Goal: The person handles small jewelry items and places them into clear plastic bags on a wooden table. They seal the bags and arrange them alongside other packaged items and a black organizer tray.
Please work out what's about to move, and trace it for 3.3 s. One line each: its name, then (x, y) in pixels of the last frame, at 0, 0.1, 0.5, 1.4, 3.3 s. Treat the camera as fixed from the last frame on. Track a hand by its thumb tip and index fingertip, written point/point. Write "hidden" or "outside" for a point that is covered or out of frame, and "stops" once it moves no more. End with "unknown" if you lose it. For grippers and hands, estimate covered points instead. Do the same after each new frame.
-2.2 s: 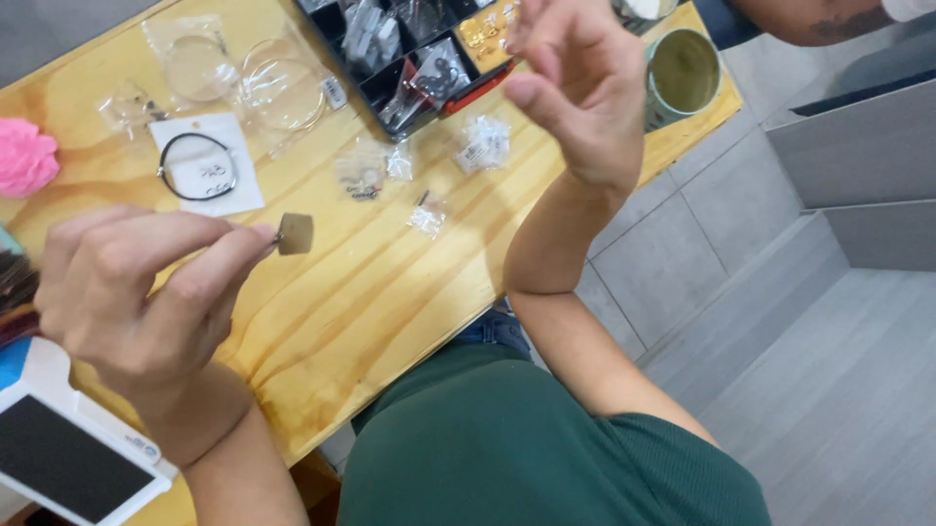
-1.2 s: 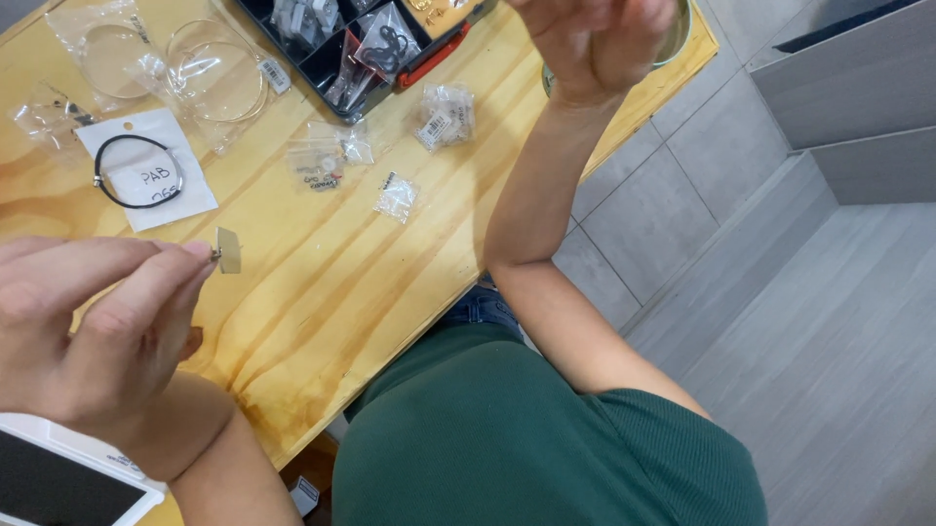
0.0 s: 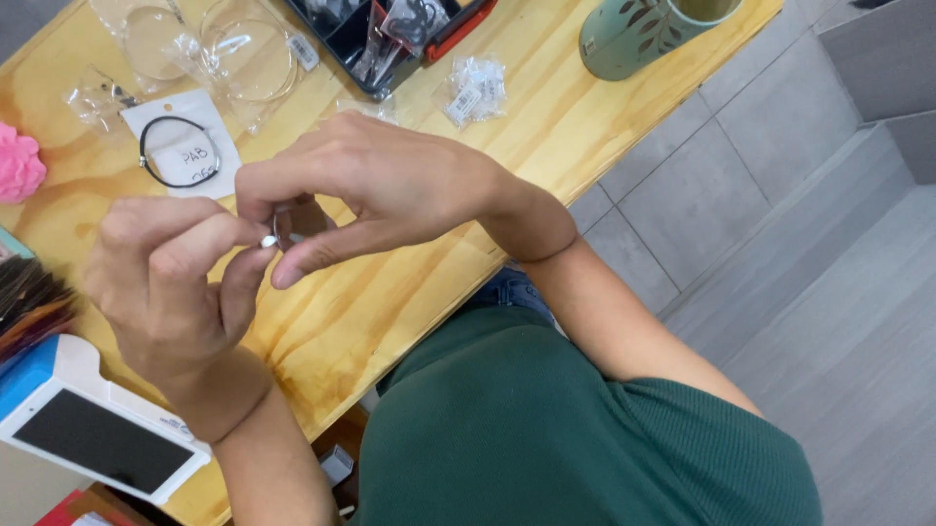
silver rectangular tag pendant: (278, 231) (272, 226) (269, 215) (277, 218) (222, 248)
left hand: (262, 247)/(236, 216) (261, 247)/(238, 220) (263, 238)/(251, 237) (221, 235)/(244, 248) (209, 234)/(205, 258)
right hand: (275, 289)/(276, 247) (277, 291)/(273, 247) (257, 262)/(241, 244) (256, 259)/(257, 241) unknown

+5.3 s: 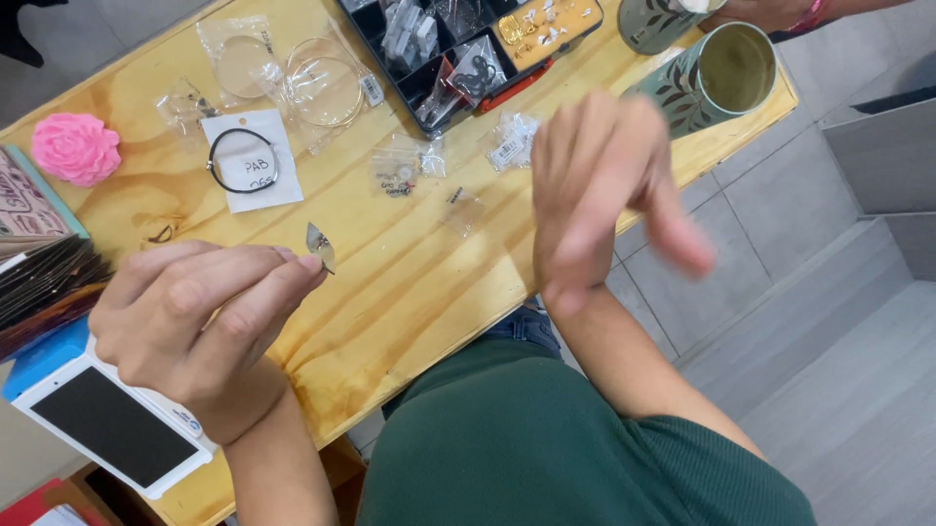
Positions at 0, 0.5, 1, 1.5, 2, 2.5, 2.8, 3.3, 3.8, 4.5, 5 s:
silver rectangular tag pendant: (320, 247) (370, 238) (399, 233) (418, 230) hidden hidden hidden hidden hidden hidden (410, 238)
small clear plastic bag with black lettering: (464, 212) (464, 212) (464, 212) (460, 210) (450, 232) (443, 208) (438, 194) (445, 204) (452, 215) (431, 166) hidden
right hand: (698, 247)/(554, 219) (709, 83)/(643, 114) (466, 216)/(459, 186) (459, 221)/(471, 210) (479, 254)/(479, 237) (456, 214)/(432, 212) (424, 166)/(426, 175) (437, 194)/(438, 191) (437, 189)/(424, 160) (446, 166)/(454, 166) (466, 202)/(386, 158)

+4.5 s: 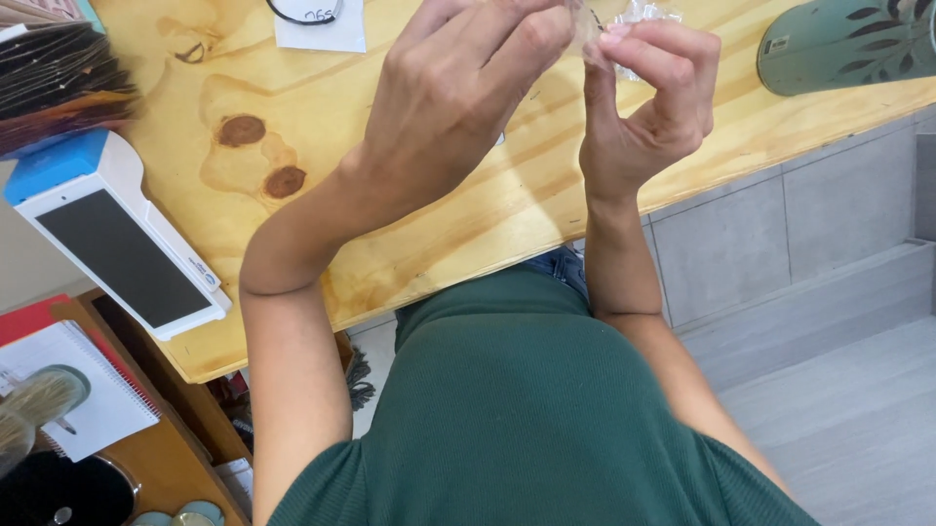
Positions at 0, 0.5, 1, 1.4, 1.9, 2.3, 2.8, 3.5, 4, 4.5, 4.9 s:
silver rectangular tag pendant: hidden (514, 127) (514, 127) (499, 127) hidden hidden hidden hidden hidden (492, 239) outside
small clear plastic bag with black lettering: (585, 29) hidden hidden hidden hidden hidden hidden hidden hidden (439, 263) outside
left hand: (534, 25)/(555, 32) (555, 68)/(560, 75) (513, 33)/(520, 37) outside outside/(489, 7) outside/(488, 35) (513, 1)/(486, 49) outside/(496, 25) outside/(444, 24) (401, 253)/(401, 272) (365, 100)/outside
right hand: (598, 38)/(607, 40) (622, 90)/(512, 9) (540, 74)/(530, 68) (477, 102)/(505, 90) (587, 15)/(615, 46) outside outside outside outside (615, 74)/(449, 149) (500, 53)/(504, 11)

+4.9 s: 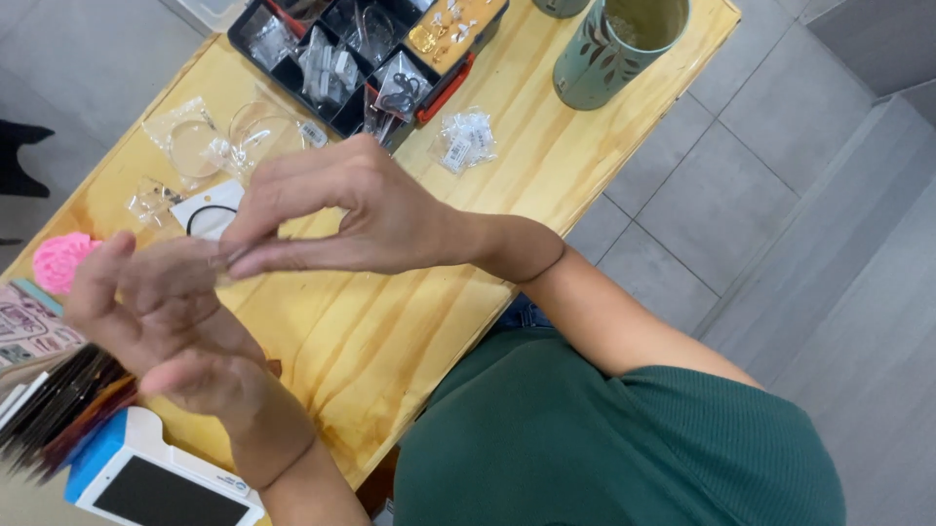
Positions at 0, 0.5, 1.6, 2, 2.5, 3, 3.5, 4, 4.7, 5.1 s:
silver rectangular tag pendant: (222, 264) (230, 272) (213, 279) (206, 282) (185, 324) (182, 317) (227, 272) (209, 280) (227, 262) (224, 270)
small clear plastic bag with black lettering: (190, 269) (175, 269) (225, 263) (266, 234) (284, 232) (295, 221) (263, 236) (224, 260) (244, 247) (245, 255)
left hand: (182, 361)/(120, 255) (201, 308)/(153, 299) (288, 264)/(173, 234) (310, 247)/(302, 242) (301, 254)/(297, 269) (268, 245)/(262, 238) (265, 244)/(254, 235) (238, 264)/(197, 260) (252, 241)/(210, 259) (250, 238)/(212, 262)
right hand: (244, 294)/(229, 276) (223, 283)/(182, 234) (250, 250)/(249, 245) (248, 219)/(289, 211) (282, 218)/(304, 205) (284, 260)/(270, 216) (257, 239)/(263, 223) (234, 266)/(231, 257) (252, 256)/(268, 237) (242, 273)/(236, 251)

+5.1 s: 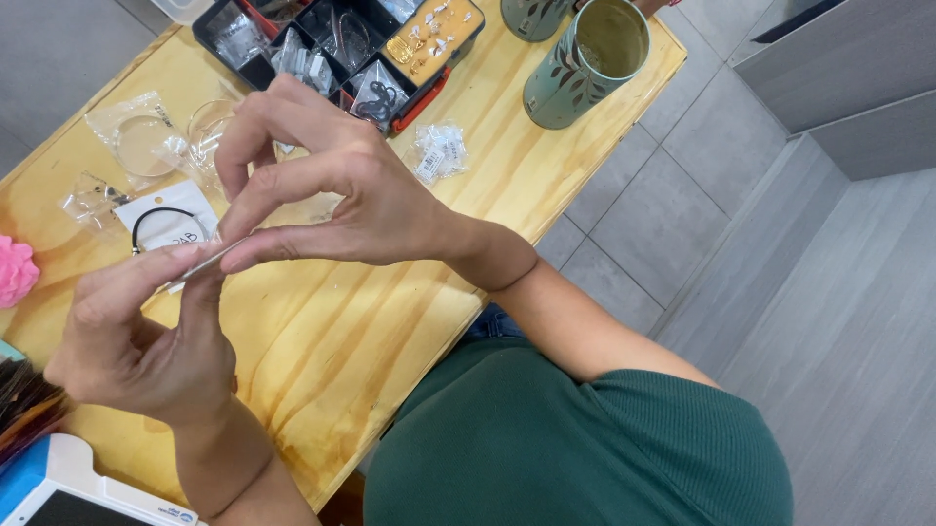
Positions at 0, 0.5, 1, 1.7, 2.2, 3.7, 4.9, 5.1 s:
silver rectangular tag pendant: (205, 263) (198, 263) (205, 252) (216, 237) hidden (238, 212) (217, 238) (223, 249)
small clear plastic bag with black lettering: (216, 251) (227, 251) (207, 238) (217, 236) (214, 231) (241, 211) (208, 225) (221, 228)
left hand: (217, 235)/(175, 259) (184, 246)/(164, 253) (178, 234)/(201, 218) (206, 228)/(204, 221) (207, 236)/(191, 223) (248, 241)/(198, 225) (166, 249)/(181, 235) (193, 247)/(203, 241)
right hand: (220, 267)/(213, 244) (227, 268)/(228, 234) (212, 229)/(220, 225) (226, 232)/(232, 205) (234, 220)/(237, 207) (259, 182)/(273, 185) (242, 205)/(236, 149) (214, 226)/(264, 197)

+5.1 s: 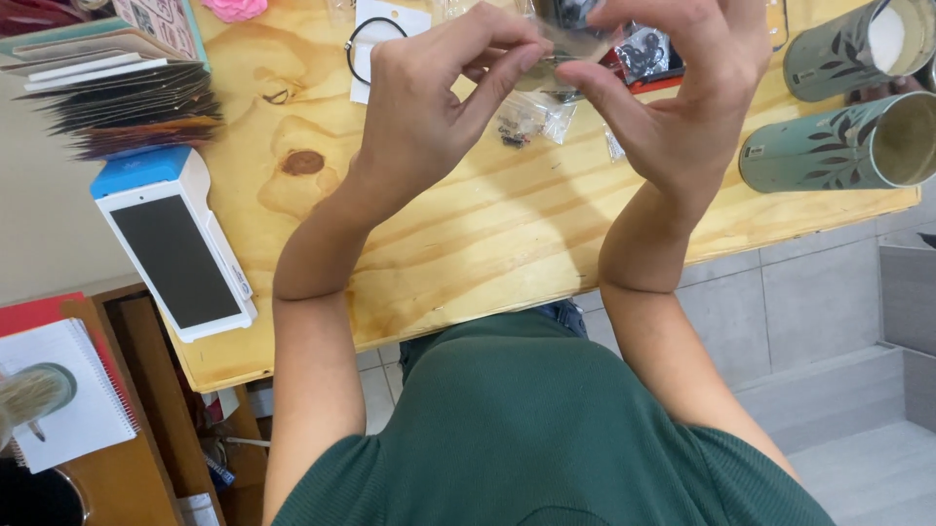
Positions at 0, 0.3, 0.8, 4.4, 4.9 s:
silver rectangular tag pendant: (541, 70) hidden hidden (511, 126) (568, 107)
small clear plastic bag with black lettering: (559, 50) (567, 57) (571, 49) (515, 121) (572, 101)
left hand: (533, 48)/(539, 49) (549, 55)/(549, 50) (546, 50)/(549, 45) (484, 99)/(487, 106) (568, 134)/(544, 88)
right hand: (553, 44)/(606, 49) (547, 51)/(590, 59) (561, 58)/(575, 33) (686, 165)/(684, 168) (633, 125)/(665, 132)

